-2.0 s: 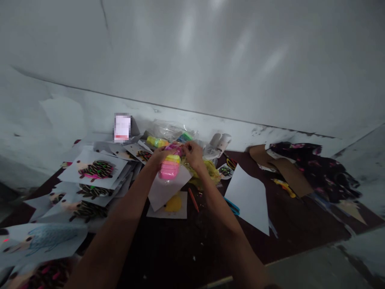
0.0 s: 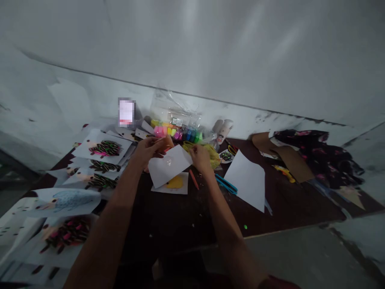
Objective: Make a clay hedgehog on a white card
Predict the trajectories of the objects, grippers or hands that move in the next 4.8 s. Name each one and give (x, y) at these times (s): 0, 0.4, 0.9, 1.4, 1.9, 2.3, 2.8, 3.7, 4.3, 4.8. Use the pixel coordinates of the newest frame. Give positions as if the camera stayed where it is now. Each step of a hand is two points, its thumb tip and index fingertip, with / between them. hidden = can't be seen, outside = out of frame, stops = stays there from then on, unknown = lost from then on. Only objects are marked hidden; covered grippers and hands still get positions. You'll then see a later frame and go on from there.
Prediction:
orange clay packet: (165, 144) (158, 152) (158, 161) (156, 136) (154, 136) (161, 146) (167, 158) (162, 160) stops
blank white card: (169, 166) (169, 166) (169, 166) (173, 148) (180, 142) (185, 138) (185, 141) stops
small clear plastic wrapper: (168, 161) (168, 161) (181, 133) hidden hidden hidden hidden hidden hidden hidden
left hand: (167, 141)/(163, 142) (159, 148)/(155, 152) (159, 157)/(156, 159) (153, 134)/(151, 135) (151, 134)/(148, 136) (159, 145)/(156, 146) (167, 159)/(166, 152) (168, 163)/(163, 157) (166, 163)/(166, 153) (168, 163)/(168, 155)
right hand: (188, 148)/(189, 148) (181, 154)/(182, 149) (183, 135)/(181, 135) (183, 148)/(186, 147) unknown

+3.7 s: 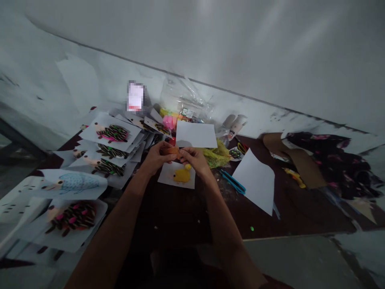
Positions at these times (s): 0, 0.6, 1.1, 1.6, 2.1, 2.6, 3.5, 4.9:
left hand: (179, 155)/(172, 149) (177, 155)/(177, 144) (179, 156)/(178, 147) (179, 158)/(179, 151) (176, 152)/(171, 144) (175, 152)/(175, 158) (172, 147)/(172, 152) (178, 158)/(178, 152)
right hand: (178, 150)/(179, 154) (177, 151)/(176, 155) (176, 154)/(175, 156) (178, 160)/(177, 160) (177, 154)/(178, 155) (175, 154)/(177, 157) (183, 148)/(183, 156) (179, 154)/(177, 157)

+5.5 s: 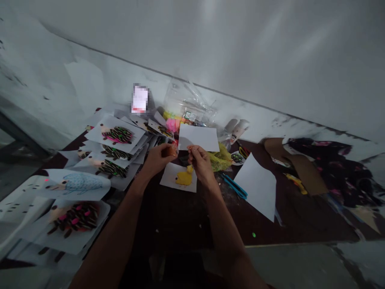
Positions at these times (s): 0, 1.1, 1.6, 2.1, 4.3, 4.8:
orange clay packet: (171, 150) (167, 154) (167, 157) (166, 154) (165, 156) (166, 159)
small orange clay bit: (189, 149) (175, 164) (172, 173) (170, 173) (167, 179) (167, 179)
left hand: (177, 155)/(176, 150) (174, 152)/(171, 152) (173, 155)/(171, 157) (172, 154)/(170, 153) (170, 157)/(169, 155) (171, 160)/(169, 159)
right hand: (192, 145)/(187, 149) (177, 166)/(173, 166) (175, 172)/(170, 173) (174, 174)/(169, 174) (195, 166)/(190, 164) (194, 169)/(191, 167)

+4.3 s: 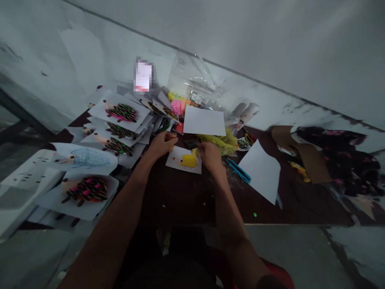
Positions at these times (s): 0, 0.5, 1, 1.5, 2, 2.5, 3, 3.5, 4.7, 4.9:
orange clay packet: (171, 138) (172, 141) (172, 139) (172, 137) (183, 144) (184, 145) (185, 146) (181, 139) stops
small yellow clay lump: (194, 151) (194, 151) (202, 142) (203, 145) hidden hidden hidden hidden hidden hidden
small orange clay bit: hidden hidden hidden hidden hidden hidden hidden (196, 142) (191, 147) (191, 149)
right hand: (201, 149)/(195, 148) (199, 153)/(197, 150) (204, 146)/(203, 140) (209, 145)/(205, 139) (189, 146)/(186, 150) (191, 147)/(189, 147) (191, 146)/(188, 148) (197, 142)/(193, 143) (189, 147)/(190, 148) (189, 149)/(192, 150)

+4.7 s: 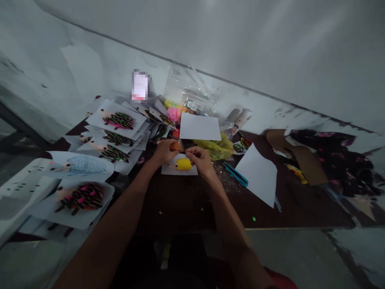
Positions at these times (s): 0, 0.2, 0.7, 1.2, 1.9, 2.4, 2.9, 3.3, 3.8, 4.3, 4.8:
small orange clay bit: (186, 152) (187, 154) (189, 158) (190, 155) (191, 155) (192, 152) (188, 149) (189, 149) (190, 153) (189, 170) (186, 171)
left hand: (178, 150)/(179, 147) (177, 150)/(180, 146) (178, 151)/(180, 146) (179, 150)/(180, 146) (175, 151)/(182, 142) (190, 143)/(192, 155) (186, 142)/(189, 148) (190, 147)/(187, 150) (192, 151)/(189, 157) (177, 165)/(182, 160) (175, 169)/(180, 165)
right hand: (185, 152)/(186, 153) (185, 154)/(188, 155) (191, 158)/(187, 160) (189, 157)/(188, 156) (191, 155)/(190, 156) (194, 152)/(191, 152) (190, 155)/(187, 144) (192, 154)/(188, 146) (193, 155)/(189, 155) (188, 168)/(187, 170) (185, 169)/(186, 172)

